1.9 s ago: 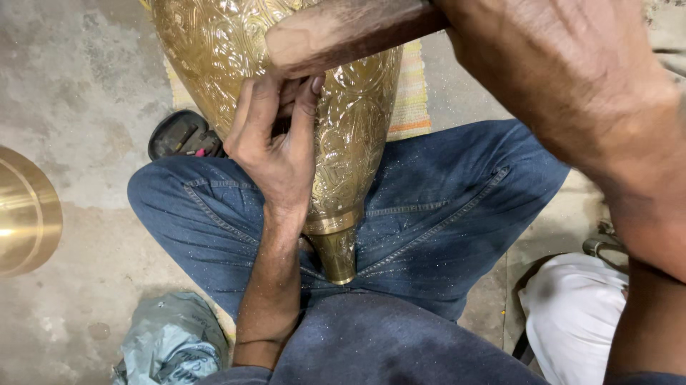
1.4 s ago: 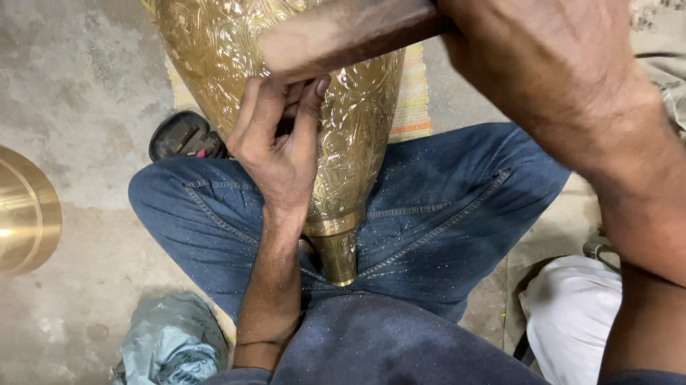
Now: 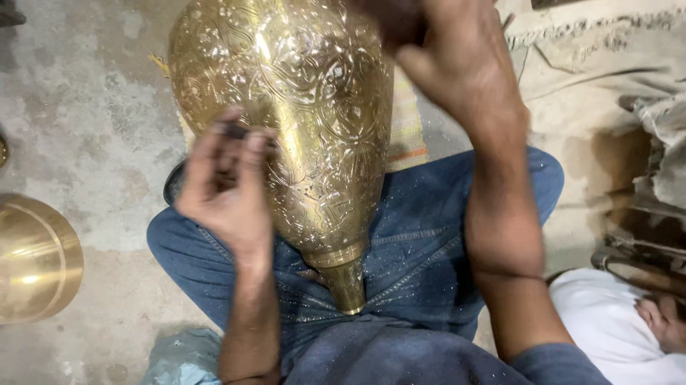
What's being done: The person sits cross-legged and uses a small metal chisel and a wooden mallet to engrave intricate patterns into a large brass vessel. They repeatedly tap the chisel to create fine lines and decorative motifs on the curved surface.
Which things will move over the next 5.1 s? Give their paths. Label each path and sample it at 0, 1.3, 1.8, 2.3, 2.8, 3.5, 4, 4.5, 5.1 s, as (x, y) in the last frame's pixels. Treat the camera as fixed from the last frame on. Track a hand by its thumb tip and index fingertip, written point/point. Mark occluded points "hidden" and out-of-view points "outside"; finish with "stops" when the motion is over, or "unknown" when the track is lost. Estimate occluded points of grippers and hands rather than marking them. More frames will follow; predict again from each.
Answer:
small metal chisel: (240, 133) (343, 100) (343, 97) (344, 98) (345, 99) (346, 102) (341, 102) (342, 99) (345, 97)
wooden mallet: (397, 19) (441, 57) (428, 63) (424, 64) (421, 67) (423, 64) (466, 57) (437, 65) (425, 61)
left hand: (261, 131)/(243, 115) (340, 126)/(335, 98) stops
right hand: (402, 27)/(401, 1) (413, 60)/(425, 61) (410, 69)/(414, 51) (411, 73)/(412, 50) (419, 76)/(411, 46) (405, 63)/(425, 67) (428, 57)/(432, 67) (401, 67)/(417, 59) (404, 67)/(418, 57)

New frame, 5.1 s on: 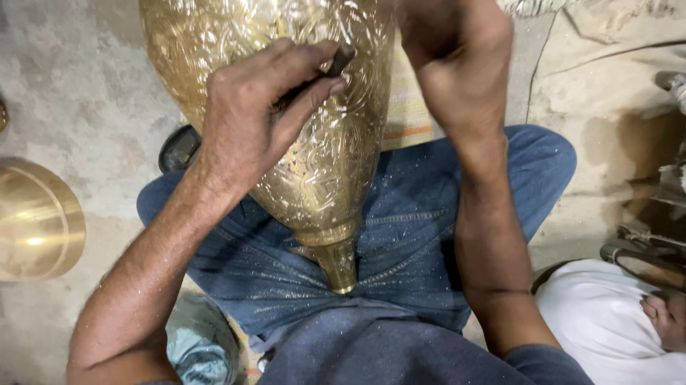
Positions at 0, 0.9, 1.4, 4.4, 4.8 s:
small metal chisel: (339, 63) (340, 61) (333, 72) (305, 30) (324, 62)
wooden mallet: (431, 24) (431, 26) (373, 36) (460, 9) (397, 11)
left hand: (335, 90)/(326, 65) (338, 87)/(330, 58) (337, 87)/(334, 52) (304, 53)/(297, 36) (323, 84)/(322, 48)
right hand: (408, 31)/(423, 18) (413, 25)/(424, 21) (394, 34)/(412, 37) outside (393, 6)/outside

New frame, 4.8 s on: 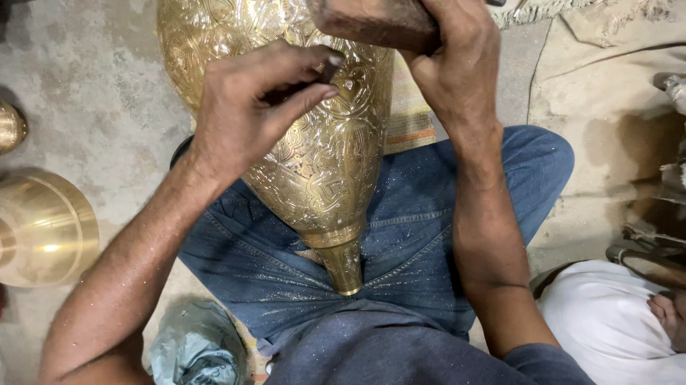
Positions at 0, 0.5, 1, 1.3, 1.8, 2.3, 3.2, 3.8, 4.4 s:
small metal chisel: (328, 71) (329, 66) (330, 68) (334, 65) (339, 59) (339, 61) (346, 60) (353, 61) (183, 102)
wooden mallet: (397, 21) (411, 28) (392, 36) (400, 28) (410, 19) (448, 30) (453, 24) (427, 27) (438, 9)
left hand: (328, 91)/(326, 58) (331, 92)/(325, 67) (328, 90)/(324, 63) (333, 85)/(330, 56) (336, 84)/(335, 50) (332, 86)/(334, 48) (338, 88)/(340, 50) (353, 80)/(349, 47) (179, 100)/(159, 87)
right hand: (394, 17)/outside (419, 15)/(439, 14) (403, 25)/(419, 17) (422, 28)/(429, 20) (420, 22)/(436, 26) (415, 37)/(431, 32) (408, 43)/(425, 31) (445, 31)/outside (449, 35)/(458, 16)

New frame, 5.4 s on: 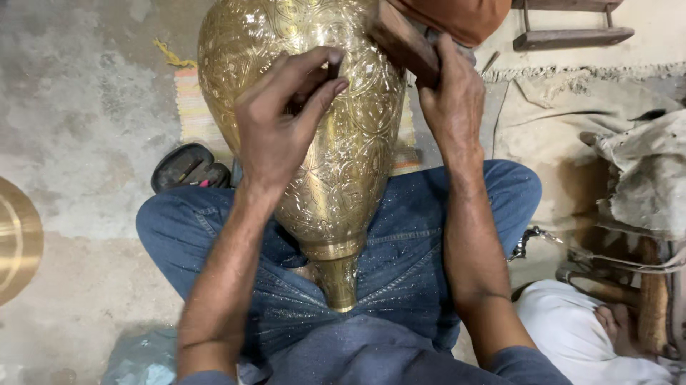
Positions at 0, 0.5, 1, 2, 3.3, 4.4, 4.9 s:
wooden mallet: (415, 51) (427, 34) (440, 14) hidden (383, 38) (425, 26) (383, 35)

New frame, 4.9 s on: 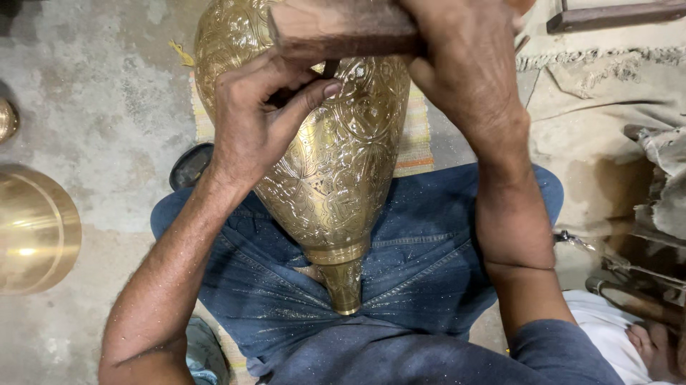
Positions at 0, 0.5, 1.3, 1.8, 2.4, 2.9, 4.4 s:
small metal chisel: (329, 70) (334, 69) (327, 65) (329, 67) (316, 67) (316, 73) (315, 67)
wooden mallet: (386, 30) (410, 29) (449, 15) (428, 15) (402, 16) (410, 33) (419, 20)
left hand: (331, 91)/(322, 67) (335, 94)/(329, 61) (329, 91)/(321, 58) (331, 93)/(320, 73) (320, 91)/(307, 60) (322, 89)/(310, 59) (320, 93)/(307, 69)
right hand: (409, 16)/(414, 3) (396, 45)/(410, 23) (424, 13)/(440, 22) unknown

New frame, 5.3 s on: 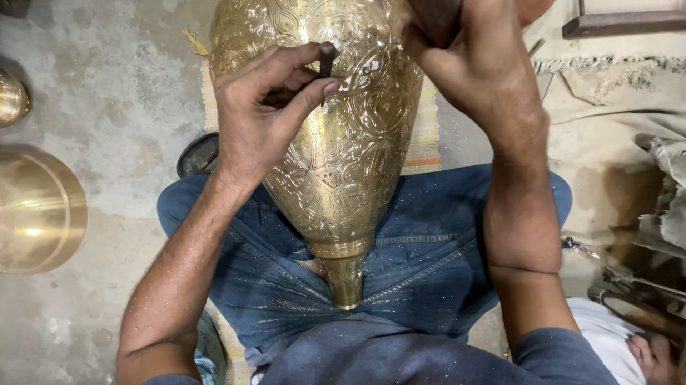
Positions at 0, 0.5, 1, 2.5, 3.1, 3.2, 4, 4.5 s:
small metal chisel: (326, 62) (325, 63) (325, 74) (324, 68) (321, 78) (323, 71) (322, 81) (323, 79)
wooden mallet: (437, 19) (410, 25) (401, 38) (436, 23) (409, 41) (424, 24) (395, 43) (386, 38)
right hand: (430, 45)/(430, 7) (411, 42)/(430, 28) (424, 40)/(419, 14) (427, 43)/(428, 15) (418, 45)/(422, 10) (411, 43)/(413, 6) (409, 48)/(405, 15) (405, 43)/(405, 12)

